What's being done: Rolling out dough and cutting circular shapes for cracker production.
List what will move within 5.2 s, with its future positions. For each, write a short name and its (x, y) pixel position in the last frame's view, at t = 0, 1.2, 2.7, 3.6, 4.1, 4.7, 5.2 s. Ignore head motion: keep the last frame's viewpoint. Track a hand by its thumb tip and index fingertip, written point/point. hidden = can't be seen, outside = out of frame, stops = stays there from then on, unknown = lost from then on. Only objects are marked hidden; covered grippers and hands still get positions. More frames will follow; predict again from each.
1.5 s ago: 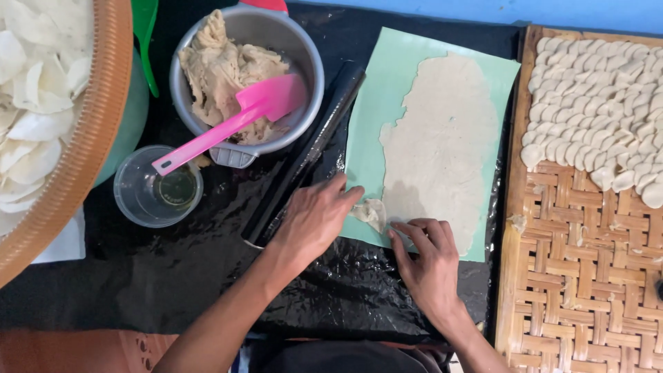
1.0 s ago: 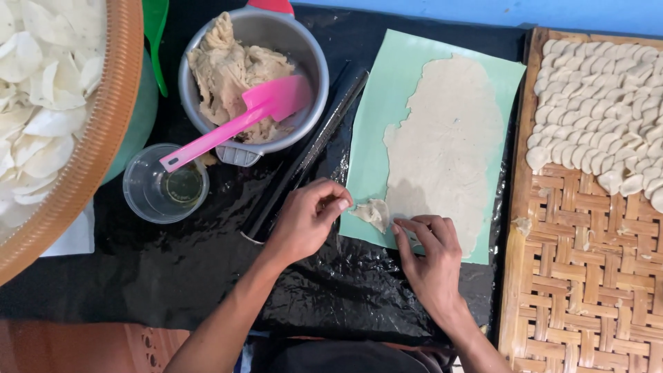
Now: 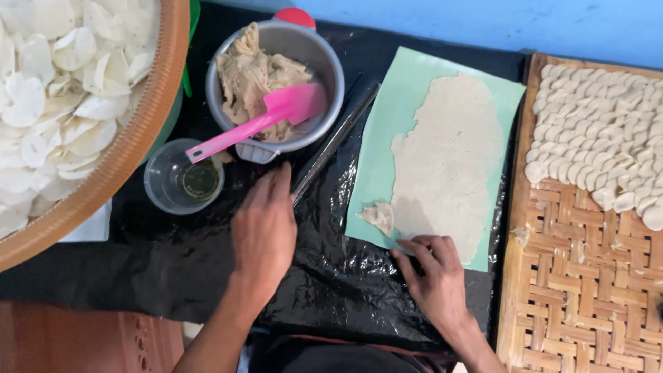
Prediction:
black rolling pin: (321, 157) (369, 223) (382, 235) (386, 240) (386, 213) (387, 225) (387, 181)
left hand: (288, 196)/(278, 181) (347, 230)/(363, 202) (372, 243)/(374, 207) (360, 247)/(370, 219) (384, 196)/(369, 159) (372, 238)/(368, 202) (394, 143)/(373, 102)
right hand: (397, 253)/(403, 242) (433, 240)/(442, 218) (425, 232)/(443, 198) (422, 254)/(442, 218) (421, 193)/(440, 159) (415, 234)/(436, 199) (420, 136)/(442, 103)

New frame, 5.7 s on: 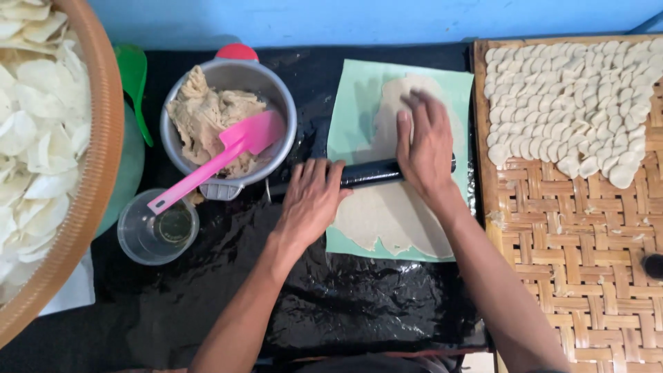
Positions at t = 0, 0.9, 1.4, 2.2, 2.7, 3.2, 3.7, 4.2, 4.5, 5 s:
black rolling pin: (362, 175) (371, 172) (370, 196) (370, 171) (383, 230) (379, 190) (376, 210) (369, 165) (371, 157) (313, 139)
green plastic sheet: (398, 162) (398, 162) (398, 162) (398, 168) (400, 197) stops
flattened dough sheet: (404, 166) (405, 156) (405, 156) (406, 180) (406, 198) (408, 199) (405, 198) (398, 202) (402, 204) (408, 204)
left hand: (350, 192)/(340, 165) (365, 144)/(346, 111) (368, 207)/(349, 166) (346, 193)/(341, 165) (360, 245)/(361, 216) (372, 164)/(354, 124) (371, 226)/(355, 184) (365, 156)/(352, 123) (348, 178)/(347, 140) (308, 198)/(284, 165)
right hand: (403, 113)/(406, 97) (395, 126)/(408, 89) (393, 176)/(411, 139) (415, 77)/(422, 78) (400, 218)/(406, 182) (395, 156)/(404, 118) (385, 202)/(394, 163) (380, 98)/(390, 69) (419, 72)/(415, 58) (425, 105)/(425, 89)

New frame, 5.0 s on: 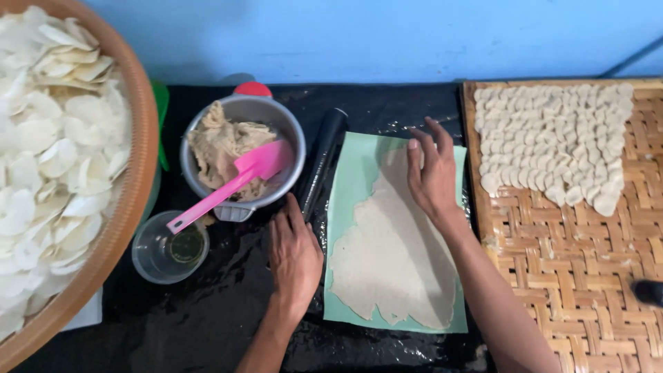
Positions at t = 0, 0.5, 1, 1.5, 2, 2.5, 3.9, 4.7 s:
black rolling pin: (315, 174) (308, 191) stops
pink spatula: (237, 182) (234, 186) (224, 184) (231, 154) (264, 130) (248, 185) (295, 264) (320, 251)
left hand: (310, 227)/(289, 197) (240, 182)/(230, 172) (258, 176)/(222, 161) (278, 152)/(270, 150) (289, 153)/(289, 147) (269, 170)/(258, 176) (296, 289)/(307, 237) (321, 273)/(322, 227)
right hand: (413, 143)/(413, 129) (290, 146)/(300, 120) (294, 158)/(306, 142) (297, 156)/(307, 140) (300, 161)/(305, 144) (293, 155)/(300, 141) (367, 320)/(356, 301) (364, 319)/(355, 302)

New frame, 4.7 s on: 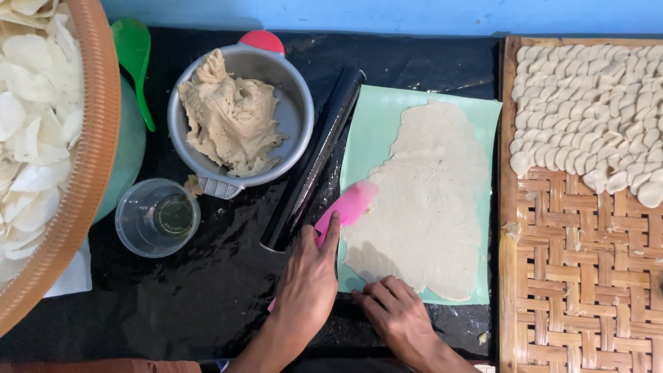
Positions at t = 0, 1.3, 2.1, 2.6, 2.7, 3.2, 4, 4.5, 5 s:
black rolling pin: (312, 160) (315, 155) (372, 212) (386, 209) (390, 200) (397, 189) (387, 236) (387, 233) (386, 240)
pink spatula: (323, 236) (239, 165) stops
green plastic sheet: (418, 194) (413, 206) (417, 217) stops
flattened dough sheet: (425, 202) (421, 210) (426, 217) (425, 218) (424, 215) (421, 219) (424, 211) stops
left hand: (322, 259)/(327, 210) (314, 206)/(294, 171) (327, 226)/(345, 198) (369, 210)/(362, 169) (374, 194)/(367, 155) (357, 198)/(357, 166) (348, 259)/(345, 217) (363, 233)/(347, 189) (353, 259)/(346, 222)
right hand: (366, 310)/(358, 293) (373, 319)/(368, 306) (386, 261)/(390, 240) (395, 209)/(411, 173) (401, 190)/(418, 157) (422, 148)/(441, 125) (405, 257)/(432, 219) (397, 230)/(426, 195) (394, 249)/(425, 211)

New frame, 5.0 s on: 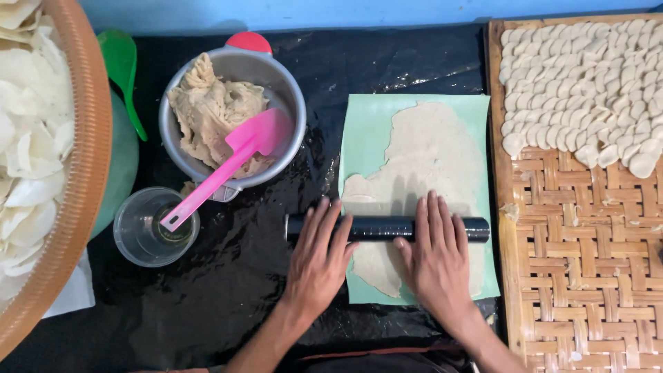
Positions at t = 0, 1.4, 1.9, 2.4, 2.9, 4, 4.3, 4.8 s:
black rolling pin: (387, 229) (397, 194) (397, 232) (400, 191) (397, 166) (398, 167) (399, 162) (404, 164)
pink spatula: (231, 166) (231, 166) (231, 166) (231, 166) (231, 166) (231, 166) (231, 166) (214, 153)
flattened dough sheet: (422, 201) (424, 222) (424, 217) (419, 223) (414, 226) (412, 229) (419, 226) (419, 226)
left hand: (356, 252)/(347, 215) (355, 211)/(357, 173) (355, 246)/(356, 216) (374, 160)/(359, 119) (370, 181)/(361, 154) (377, 137)/(359, 97) (291, 153)/(275, 128) (226, 164)/(200, 132)
right hand: (398, 239)/(426, 198) (411, 141)/(432, 107) (409, 246)/(421, 212) (413, 156)/(430, 117) (439, 80)/(450, 63) (403, 129)/(427, 87) (401, 125)/(425, 90) (369, 111)/(376, 86)

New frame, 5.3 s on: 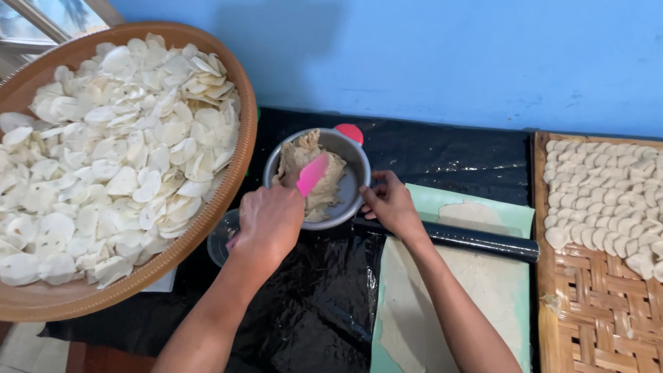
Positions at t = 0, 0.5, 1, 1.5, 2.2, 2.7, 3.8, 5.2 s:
black rolling pin: (445, 235) (445, 235) (445, 235) (445, 235) (445, 235) (447, 207) (444, 207) (442, 218)
pink spatula: (284, 200) (285, 175) (317, 148) (305, 201) (335, 232) (375, 256) (368, 257) (300, 190)
left hand: (284, 211)/(286, 212) (324, 171)/(322, 175) (344, 166)/(343, 160) (329, 184)/(320, 189) (333, 233)/(334, 226) (373, 273)/(386, 245) (365, 264)/(389, 240) (414, 228)/(412, 201)
right hand: (363, 188)/(370, 178) (362, 187)/(368, 172) (361, 185)/(366, 171) (358, 187)/(365, 171) (419, 220)/(438, 183) (459, 180)/(477, 157) (461, 184)/(472, 172) (476, 219)/(484, 204)

